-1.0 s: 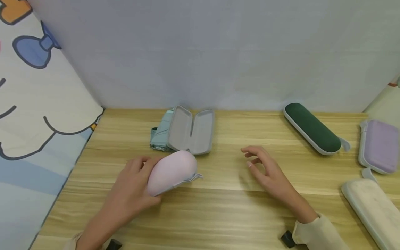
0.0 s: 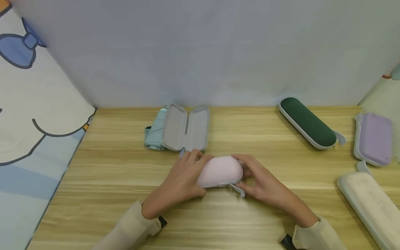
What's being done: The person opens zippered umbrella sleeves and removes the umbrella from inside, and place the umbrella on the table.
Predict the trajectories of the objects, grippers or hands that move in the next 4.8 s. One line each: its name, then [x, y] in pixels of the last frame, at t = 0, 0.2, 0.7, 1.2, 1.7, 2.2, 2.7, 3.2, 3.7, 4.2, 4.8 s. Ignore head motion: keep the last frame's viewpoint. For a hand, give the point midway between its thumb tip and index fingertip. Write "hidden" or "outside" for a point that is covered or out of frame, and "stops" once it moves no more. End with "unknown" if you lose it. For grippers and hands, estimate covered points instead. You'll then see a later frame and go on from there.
pink zippered umbrella case: [211, 173] [211, 173] [209, 172] [207, 171] [208, 172] [210, 177] [213, 182] stops
left hand: [205, 170] [207, 169] [206, 169] [211, 169] [212, 169] [216, 175] [221, 180] stops
right hand: [230, 168] [233, 167] [237, 172] [236, 178] [239, 174] [242, 169] [240, 166] [238, 164] [231, 162] [212, 161] [222, 163]

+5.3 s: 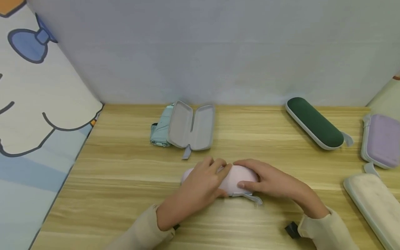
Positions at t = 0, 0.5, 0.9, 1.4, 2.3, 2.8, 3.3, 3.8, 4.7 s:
pink zippered umbrella case: [220, 181] [226, 184] [228, 184] [227, 185] [227, 187] [231, 182] [237, 173] stops
left hand: [226, 177] [231, 170] [225, 164] [224, 165] [213, 168] [198, 168] [193, 172] [201, 184] [226, 186]
right hand: [231, 171] [237, 176] [238, 177] [238, 177] [239, 179] [242, 174] [248, 167] stops

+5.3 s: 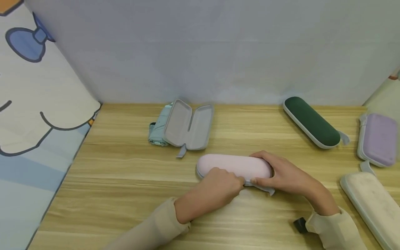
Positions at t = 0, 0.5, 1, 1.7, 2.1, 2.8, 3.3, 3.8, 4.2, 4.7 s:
pink zippered umbrella case: [234, 170] [234, 168] [235, 169] [235, 170] [236, 178] [234, 186] [234, 191] stops
left hand: [231, 184] [217, 163] [215, 161] [211, 153] [208, 159] [210, 157] [209, 157] [208, 157] [228, 173] [233, 171]
right hand: [244, 166] [245, 165] [246, 167] [251, 169] [255, 180] [255, 198] [248, 215] [242, 197] stops

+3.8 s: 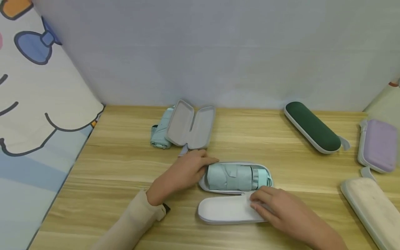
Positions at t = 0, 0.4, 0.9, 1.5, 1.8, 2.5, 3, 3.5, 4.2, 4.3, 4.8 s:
light blue folded umbrella: [238, 177] [238, 177] [237, 176] [238, 174] [237, 174] [236, 169] [194, 134] [153, 119] [135, 122] [136, 124] [137, 128]
left hand: [210, 160] [229, 175] [234, 174] [233, 170] [234, 170] [234, 167] [195, 134] [154, 116] [138, 121] [139, 123] [139, 125]

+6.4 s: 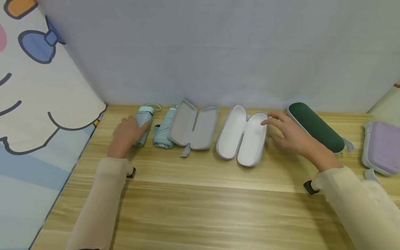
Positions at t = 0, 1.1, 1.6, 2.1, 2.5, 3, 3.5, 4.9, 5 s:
dark green zippered umbrella case: [316, 128] [314, 125] [314, 124] [313, 124] [310, 129] [291, 145] [252, 175] [240, 188] [239, 189]
left hand: [142, 122] [199, 143] [220, 152] [222, 154] [224, 154] [228, 149] [226, 168] [226, 183] [224, 184]
right hand: [260, 130] [307, 125] [309, 125] [307, 124] [303, 129] [289, 147] [255, 174] [259, 172] [257, 171]

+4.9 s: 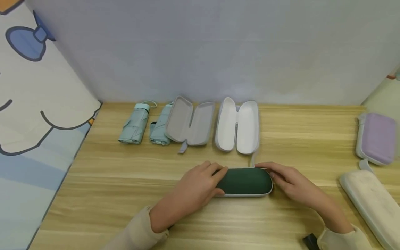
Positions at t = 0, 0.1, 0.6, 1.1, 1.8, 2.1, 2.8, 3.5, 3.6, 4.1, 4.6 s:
right hand: [256, 166] [254, 165] [255, 170] [257, 174] [258, 183] [268, 189] [263, 204] [231, 201] [228, 200] [219, 199] [219, 198]

